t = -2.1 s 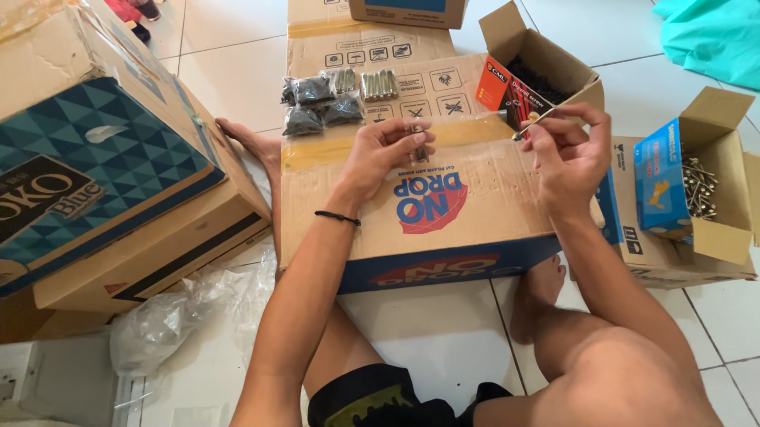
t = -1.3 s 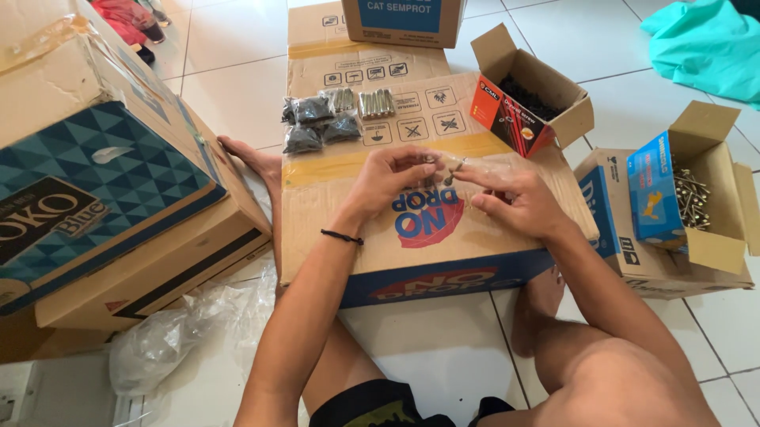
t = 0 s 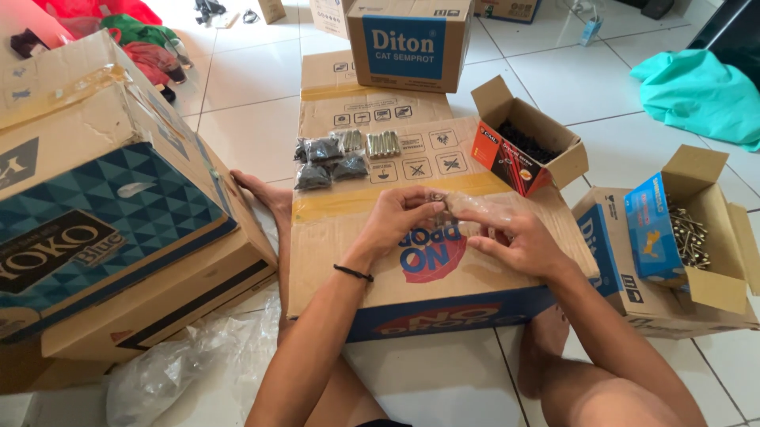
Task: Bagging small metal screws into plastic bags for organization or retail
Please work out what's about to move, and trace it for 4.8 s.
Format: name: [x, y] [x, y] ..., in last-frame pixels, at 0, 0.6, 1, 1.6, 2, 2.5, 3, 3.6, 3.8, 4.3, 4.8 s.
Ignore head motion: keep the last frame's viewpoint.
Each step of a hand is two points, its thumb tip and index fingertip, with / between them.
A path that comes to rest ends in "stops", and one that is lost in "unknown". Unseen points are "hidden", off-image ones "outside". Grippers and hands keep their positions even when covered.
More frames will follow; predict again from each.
left hand: [444, 208]/[444, 194] [448, 203]/[445, 186] [451, 208]/[448, 182] [440, 211]/[440, 178] [443, 211]/[443, 204] [441, 209]/[441, 198] [445, 209]/[444, 198] [443, 209]/[444, 200] [442, 210]/[443, 200] [442, 212]/[444, 200] [437, 208]/[438, 190]
right hand: [471, 239]/[459, 213] [480, 224]/[462, 215] [484, 222]/[459, 229] [485, 222]/[462, 230] [486, 217]/[466, 223] [490, 220]/[477, 219] [716, 236]/[714, 244] [686, 248]/[696, 244] [678, 243]/[694, 248] [722, 227]/[722, 229] [542, 200]/[553, 188]

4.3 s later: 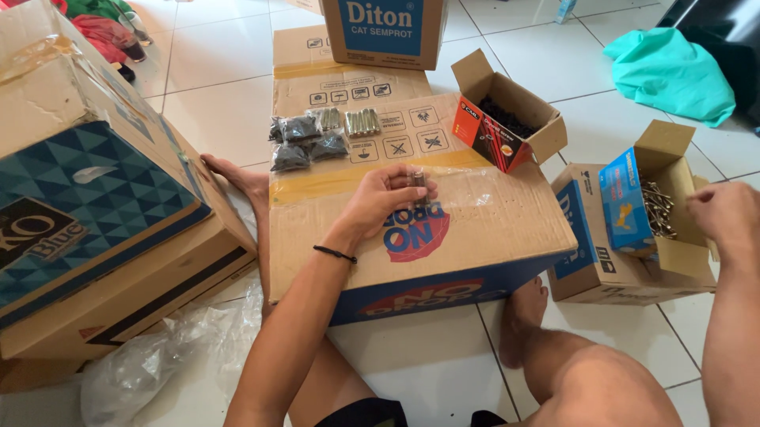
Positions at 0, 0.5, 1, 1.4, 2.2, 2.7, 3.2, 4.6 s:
clear plastic bag of silver screws: [433, 189] [431, 185] [420, 174] [420, 175] [429, 187] [438, 194] [433, 189] [440, 192]
long silver screw: hidden [512, 178] [488, 201] [496, 181] [433, 191] hidden hidden hidden
left hand: [425, 192]/[427, 180] [420, 188]/[420, 170] [409, 175]/[406, 161] [408, 174]/[406, 162] [420, 181]/[418, 169] [431, 190]/[428, 178] [429, 196]/[423, 172] [426, 178]/[434, 171]
right hand: [688, 200]/[689, 202] [524, 177]/[535, 165] [498, 203]/[487, 194] [496, 182]/[499, 160] [463, 194]/[448, 174] [451, 208]/[449, 174] [452, 227]/[437, 176] [664, 201]/[658, 192]

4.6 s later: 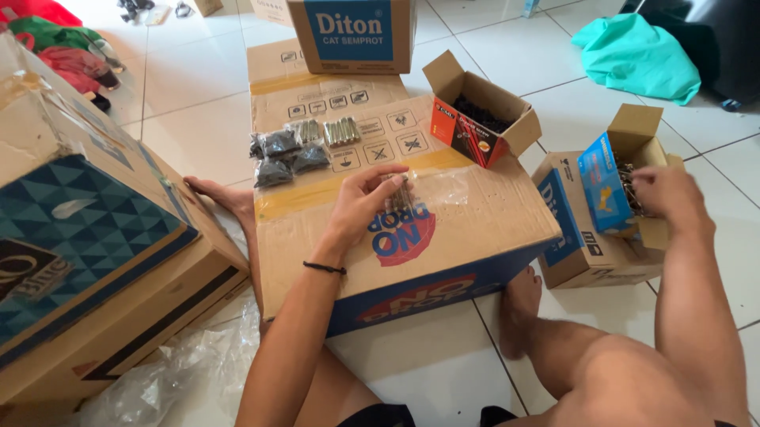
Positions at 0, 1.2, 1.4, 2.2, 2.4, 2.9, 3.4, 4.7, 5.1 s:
clear plastic bag of silver screws: [416, 192] [412, 194] [413, 194] [411, 194] [412, 195] [409, 196] [411, 194] [430, 203] [428, 203]
long silver screw: hidden hidden hidden [651, 173] [662, 169] [479, 191] [467, 179] hidden hidden
left hand: [400, 180]/[408, 172] [397, 180]/[406, 174] [397, 179]/[406, 174] [396, 180]/[406, 174] [396, 180]/[406, 174] [400, 179]/[403, 167] [400, 179]/[403, 167] [414, 192]/[422, 173] [413, 203]/[416, 178]
right hand: [635, 180]/[629, 173] [618, 186]/[627, 182] [613, 183]/[628, 179] [643, 172]/[646, 170] [645, 164]/[651, 163] [478, 187]/[483, 176] [478, 193]/[470, 169] [449, 232]/[438, 201] [447, 226]/[437, 213]

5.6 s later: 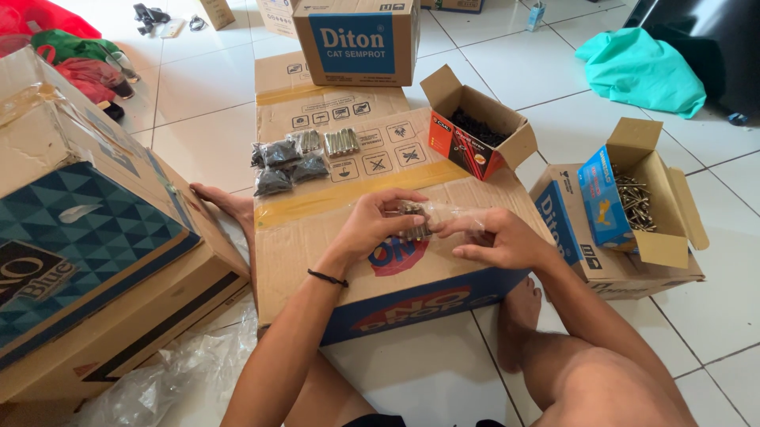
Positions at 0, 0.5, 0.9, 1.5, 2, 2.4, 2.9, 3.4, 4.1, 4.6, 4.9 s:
clear plastic bag of silver screws: [427, 221] [428, 219] [423, 214] [411, 207] [411, 211] stops
left hand: [424, 223]/[424, 195] [426, 222]/[424, 196] [423, 215]/[418, 191] [411, 205]/[407, 186] [411, 205]/[409, 188] stops
right hand: [449, 250]/[434, 232] [451, 253]/[436, 235] [457, 233]/[443, 223] [539, 197]/[534, 192] [654, 196]/[647, 191] [622, 204]/[633, 210] [615, 200]/[633, 206] [621, 203]/[627, 209] [618, 205]/[619, 202] [623, 199]/[626, 197] [627, 198]/[632, 196]

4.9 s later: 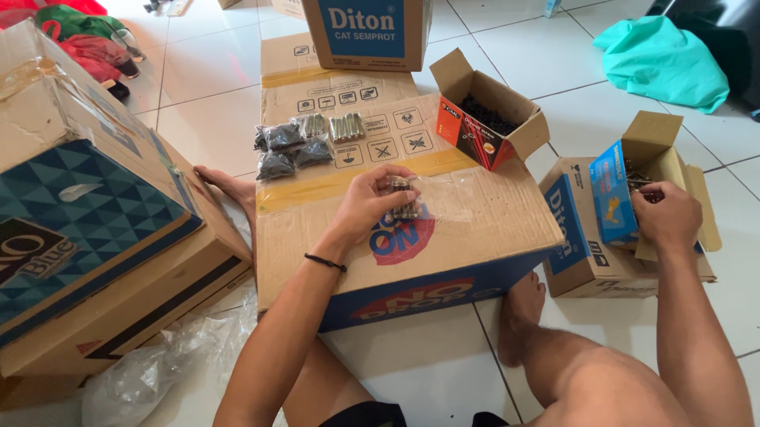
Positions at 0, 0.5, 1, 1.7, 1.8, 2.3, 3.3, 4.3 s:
clear plastic bag of silver screws: [418, 198] [418, 195] [415, 191] [416, 191] [416, 191] [408, 185] [415, 193] [419, 193]
long silver screw: hidden [671, 180] [472, 187] [472, 192] [471, 192] [472, 193] [491, 176] [432, 188]
left hand: [415, 195]/[412, 178] [415, 192]/[412, 176] [417, 191]/[411, 168] [416, 191]/[413, 166] [417, 191]/[412, 165] [410, 182]/[402, 158] [419, 193]/[411, 164] [419, 196]/[411, 166]
right hand: [635, 192]/[641, 190] [658, 172]/[663, 173] [480, 185]/[483, 170] [477, 190]/[481, 176] [473, 192]/[477, 176] [477, 190]/[478, 173] [496, 174]/[511, 165] [446, 208]/[437, 181]

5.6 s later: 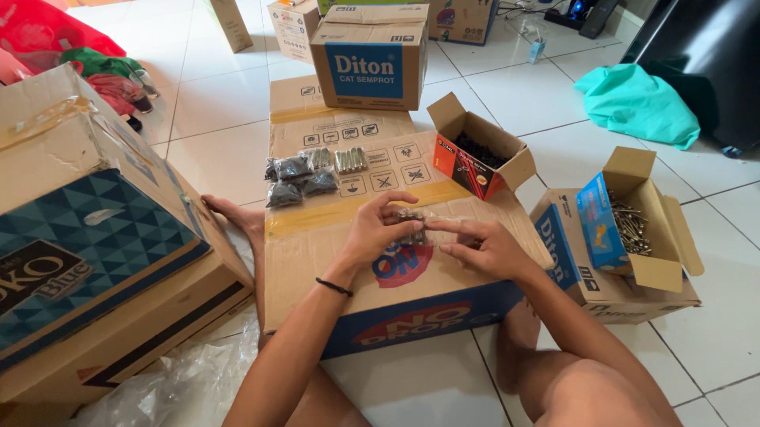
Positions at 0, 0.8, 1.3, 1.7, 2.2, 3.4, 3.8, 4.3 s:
right hand: [442, 246]/[428, 222] [448, 237]/[438, 227] [447, 243]/[450, 199] [423, 236]/[424, 244] [429, 235]/[426, 237] [440, 230]/[434, 227] [591, 207]/[585, 207] [618, 244]/[626, 236]

